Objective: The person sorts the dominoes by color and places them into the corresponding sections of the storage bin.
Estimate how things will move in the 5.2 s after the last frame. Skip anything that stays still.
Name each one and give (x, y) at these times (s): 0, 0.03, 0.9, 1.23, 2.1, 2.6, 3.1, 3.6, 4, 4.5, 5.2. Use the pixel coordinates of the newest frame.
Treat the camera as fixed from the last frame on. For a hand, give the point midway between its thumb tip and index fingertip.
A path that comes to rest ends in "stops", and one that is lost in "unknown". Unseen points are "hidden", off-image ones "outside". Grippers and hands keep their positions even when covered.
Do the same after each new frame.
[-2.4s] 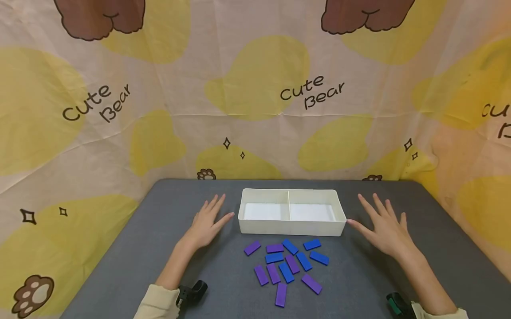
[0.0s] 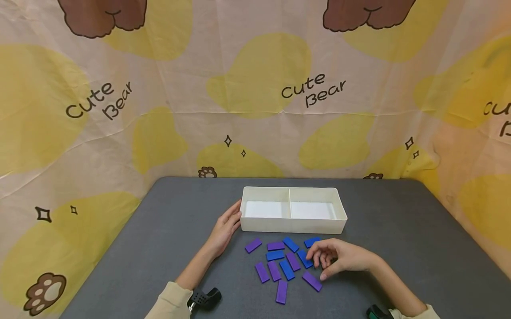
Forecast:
purple domino: (312, 281) (312, 281) (312, 281) (312, 280) (310, 273) (305, 259) (297, 244) (292, 234) (289, 228) (284, 220) (278, 212)
right hand: (312, 270) (312, 271) (309, 281) (308, 284) (309, 274) (302, 261) (294, 246) (288, 238) (285, 231) (280, 223) (274, 214)

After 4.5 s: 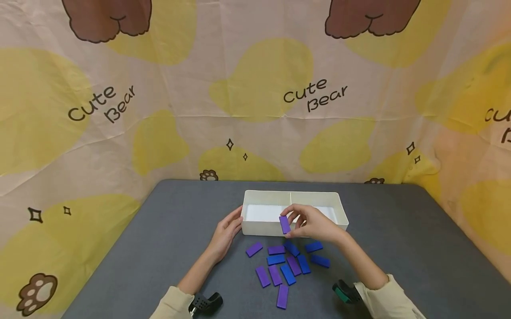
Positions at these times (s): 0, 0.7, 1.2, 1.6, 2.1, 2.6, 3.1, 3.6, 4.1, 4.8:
purple domino: (285, 224) (280, 216) (271, 211) (263, 208) (256, 205) (252, 203) (249, 205) (248, 207) (248, 210) (249, 213)
right hand: (281, 227) (276, 218) (267, 213) (259, 211) (252, 207) (248, 205) (245, 206) (244, 209) (244, 212) (245, 215)

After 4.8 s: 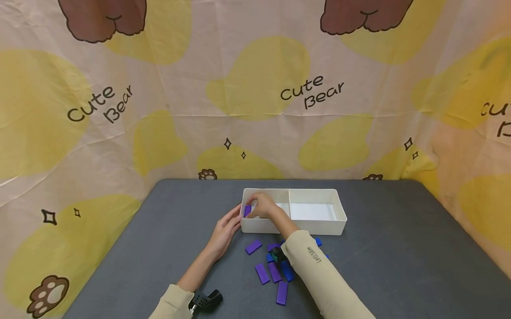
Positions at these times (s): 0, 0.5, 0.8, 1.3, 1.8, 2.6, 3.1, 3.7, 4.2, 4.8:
right hand: (244, 212) (245, 211) (247, 210) (254, 207) (261, 210) (276, 216) (284, 227) (288, 243) (291, 255) (289, 262)

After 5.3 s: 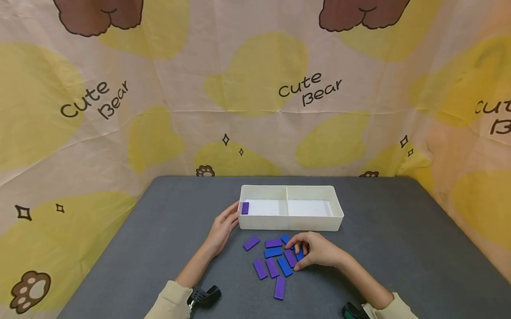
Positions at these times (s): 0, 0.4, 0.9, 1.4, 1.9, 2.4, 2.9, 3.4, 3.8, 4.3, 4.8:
purple domino: (291, 258) (290, 258) (291, 253) (289, 245) (286, 240) (281, 232) (276, 223) (272, 212) (269, 208) (264, 203) (260, 200)
right hand: (288, 261) (287, 260) (288, 255) (285, 248) (283, 243) (278, 235) (272, 226) (269, 216) (266, 210) (261, 205) (256, 202)

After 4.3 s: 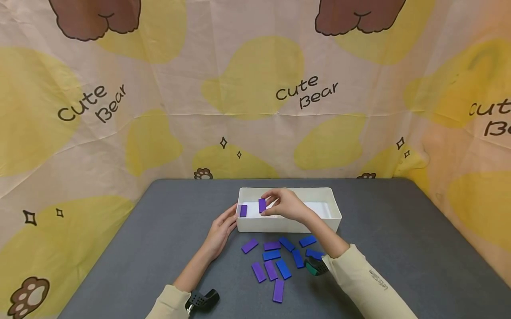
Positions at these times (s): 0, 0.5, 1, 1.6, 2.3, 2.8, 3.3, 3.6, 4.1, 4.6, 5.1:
purple domino: (262, 206) (258, 202) (254, 203) (251, 206) (251, 208) stops
right hand: (259, 207) (254, 204) (250, 205) (248, 208) (247, 210) (248, 212) (248, 212) (247, 212) (247, 212) (247, 211) (249, 208)

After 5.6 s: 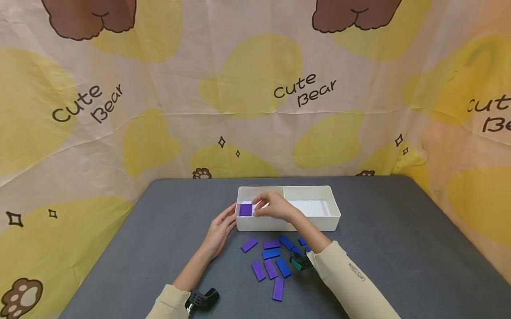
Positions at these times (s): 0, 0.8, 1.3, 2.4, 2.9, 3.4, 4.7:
purple domino: (279, 289) (279, 289) (279, 289) (279, 289) (279, 289) (278, 288) (276, 264)
right hand: (250, 210) (261, 213) (269, 226) (275, 268) (278, 282) (276, 291) (275, 268)

